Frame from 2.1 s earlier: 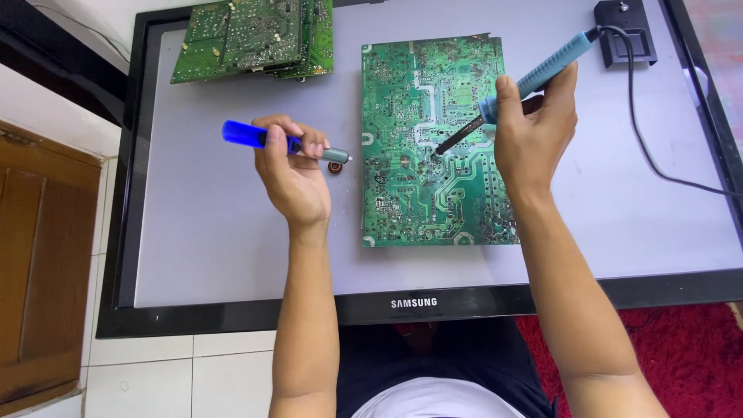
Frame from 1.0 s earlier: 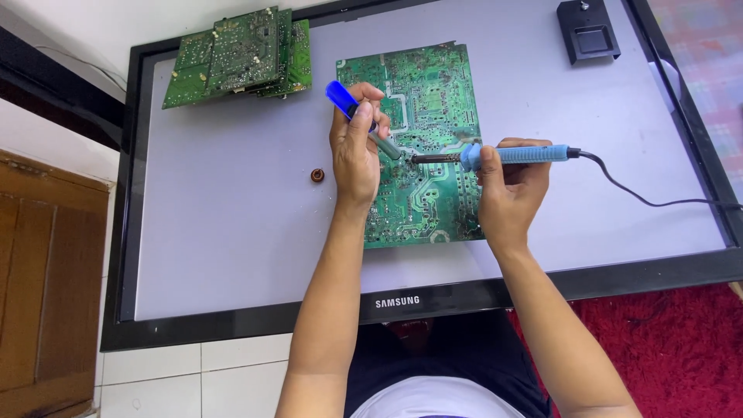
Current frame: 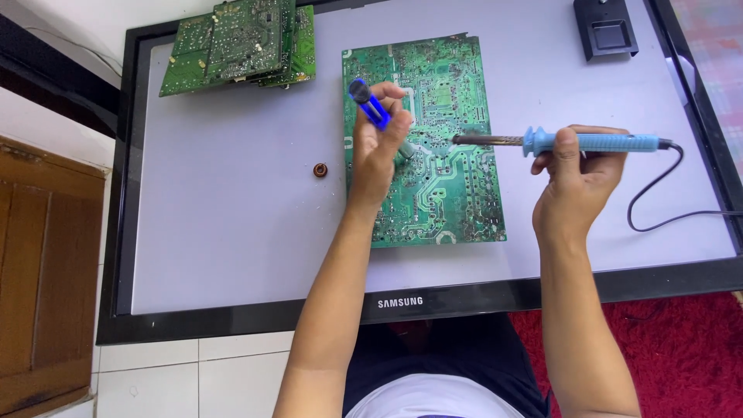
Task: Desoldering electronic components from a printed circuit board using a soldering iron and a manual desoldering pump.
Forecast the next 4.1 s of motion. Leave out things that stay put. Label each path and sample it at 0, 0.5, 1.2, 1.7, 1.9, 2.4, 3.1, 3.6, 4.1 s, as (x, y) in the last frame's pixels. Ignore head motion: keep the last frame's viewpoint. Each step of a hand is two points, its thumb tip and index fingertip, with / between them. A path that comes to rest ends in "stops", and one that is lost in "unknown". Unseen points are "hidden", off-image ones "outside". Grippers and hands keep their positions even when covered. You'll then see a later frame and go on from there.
light blue soldering iron: (557, 142) (525, 149) (519, 148) (491, 138) (489, 134) (477, 121) (476, 130) (505, 128) (520, 163)
blue and silver desoldering pump: (384, 122) (295, 168) (311, 158) (314, 157) (311, 159) (311, 161) (331, 121) (368, 120) (385, 123)
left hand: (407, 115)/(402, 100) (260, 159)/(308, 174) (317, 146)/(334, 136) (320, 147)/(338, 150) (314, 147)/(336, 152) (313, 150)/(330, 158) (330, 108)/(351, 112) (362, 102)/(391, 107) (381, 104)/(408, 111)
right hand: (566, 128)/(579, 136) (536, 133)/(539, 140) (523, 133)/(536, 139) (469, 139)/(478, 133) (466, 136)/(479, 130) (452, 120)/(473, 120) (452, 129)/(468, 128) (488, 115)/(501, 119) (515, 148)/(525, 153)

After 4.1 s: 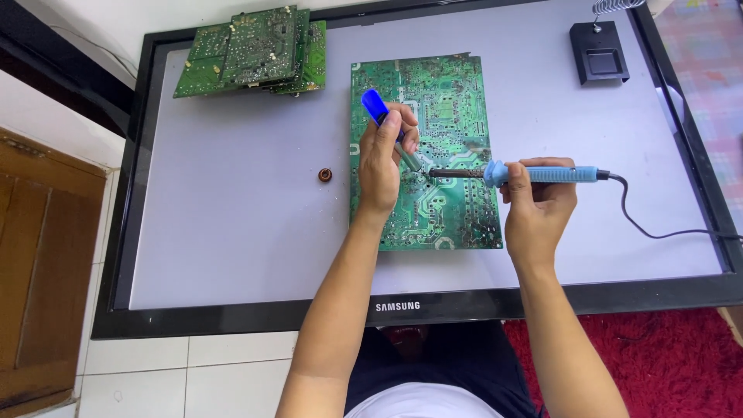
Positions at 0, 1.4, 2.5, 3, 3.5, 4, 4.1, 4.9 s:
light blue soldering iron: (518, 174) (579, 179) (532, 172) (531, 170) (509, 158) (467, 143) (461, 138) (526, 162)
blue and silver desoldering pump: (392, 131) (401, 131) (325, 162) (322, 160) (323, 158) (317, 159) (305, 160) (390, 140)
left hand: (390, 113)/(414, 121) (423, 127)/(428, 125) (331, 152)/(349, 140) (327, 150)/(344, 149) (328, 148)/(344, 149) (316, 147)/(328, 148) (304, 148)/(316, 146) (394, 127)/(412, 127)
right hand: (514, 160)/(523, 165) (595, 166)/(602, 173) (537, 159)/(546, 164) (537, 158)/(544, 163) (488, 160)/(500, 149) (447, 154)/(453, 150) (443, 149)/(450, 146) (517, 158)/(528, 155)

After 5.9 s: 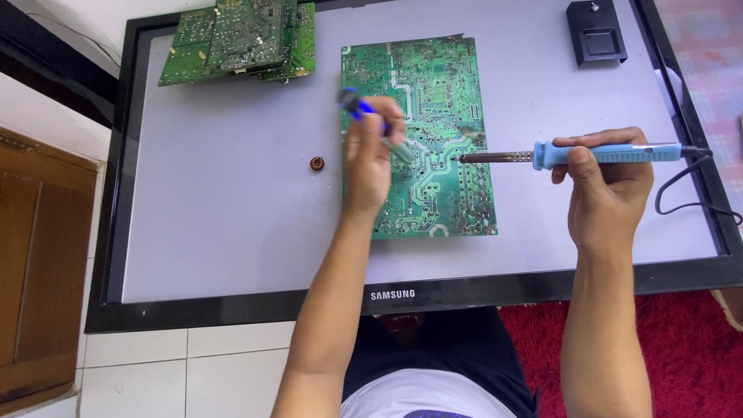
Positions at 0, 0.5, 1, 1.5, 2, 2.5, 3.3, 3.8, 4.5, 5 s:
light blue soldering iron: (574, 156) (526, 150) (523, 151) (521, 149) (525, 139) (521, 145) (493, 138) (504, 136) (553, 156) (570, 159)
blue and silver desoldering pump: (377, 127) (285, 156) (306, 151) (311, 148) (304, 152) (304, 152) (305, 153) (291, 136) (399, 118) (379, 120)
left hand: (378, 118)/(397, 116) (243, 145)/(296, 163) (302, 136)/(329, 139) (314, 136)/(332, 136) (306, 140)/(324, 147) (307, 141)/(322, 148) (307, 142)/(324, 150) (287, 125)/(303, 129) (404, 102)/(419, 113) (401, 112)/(403, 109)
right hand: (575, 146)/(580, 145) (526, 141)/(534, 141) (523, 141)/(532, 141) (519, 140)/(531, 138) (523, 122)/(535, 132) (523, 130)/(537, 137) (473, 144)/(480, 136) (489, 135)/(500, 133) (551, 147)/(561, 147) (570, 149)/(580, 152)

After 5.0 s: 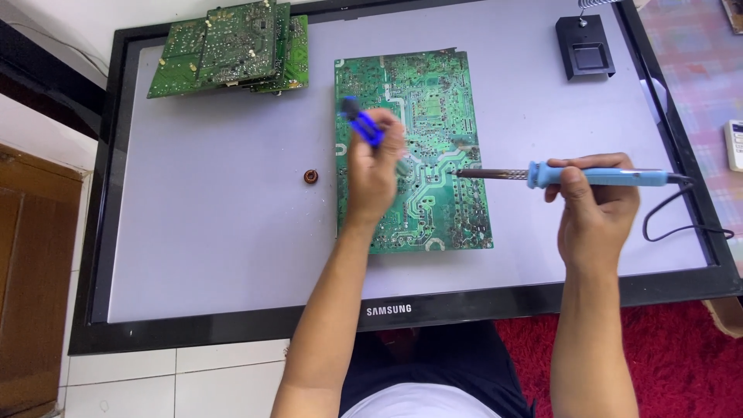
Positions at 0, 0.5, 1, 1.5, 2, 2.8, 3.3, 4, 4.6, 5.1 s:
light blue soldering iron: (565, 175) (524, 170) (505, 170) (502, 167) (492, 163) (487, 154) (492, 160) (451, 152) (435, 143) (457, 131)
blue and silver desoldering pump: (375, 136) (295, 168) (295, 173) (303, 169) (284, 166) (297, 170) (303, 165) (299, 171) (297, 171) (277, 162)
left hand: (397, 129)/(399, 125) (306, 151)/(306, 160) (274, 157)/(309, 184) (312, 161)/(330, 155) (277, 150)/(303, 164) (278, 152)/(316, 178) (311, 153)/(330, 144) (304, 159)/(326, 167) (299, 160)/(320, 168) (267, 147)/(288, 157)
right hand: (565, 166)/(575, 168) (524, 161)/(532, 162) (502, 162)/(512, 162) (498, 160)/(507, 158) (485, 155)/(495, 153) (477, 146)/(489, 148) (487, 149)/(496, 153) (423, 151)/(439, 149) (411, 145)/(427, 144) (436, 136)/(441, 133)

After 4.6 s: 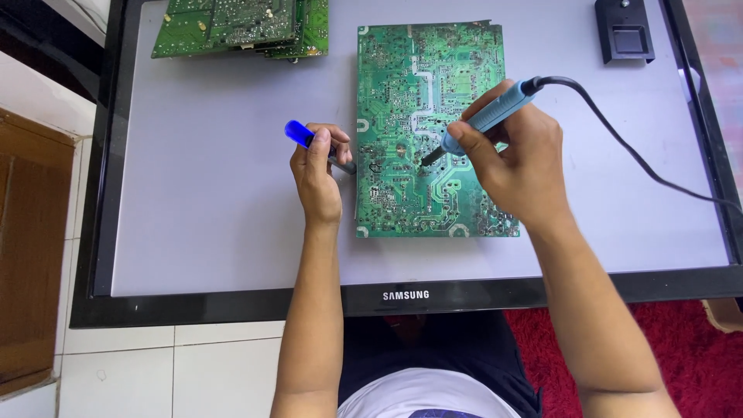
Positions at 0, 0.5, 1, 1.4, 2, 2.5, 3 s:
light blue soldering iron: (478, 123) (502, 111) (484, 96) (480, 140) (528, 147) (532, 155) (565, 158)
blue and silver desoldering pump: (320, 146) (304, 135) (351, 121) (341, 135) (368, 131) (382, 131) (401, 126)
left hand: (324, 134)/(345, 145) (294, 118)/(316, 131) (343, 98)/(358, 113) (329, 111)/(346, 126) (370, 110)/(382, 95) (381, 110)/(398, 92) (412, 122)/(422, 97)
right hand: (452, 124)/(469, 124) (478, 115)/(484, 112) (458, 98)/(474, 97) (453, 147)/(460, 145) (510, 139)/(521, 140) (525, 143)/(530, 147) (566, 146)/(572, 149)

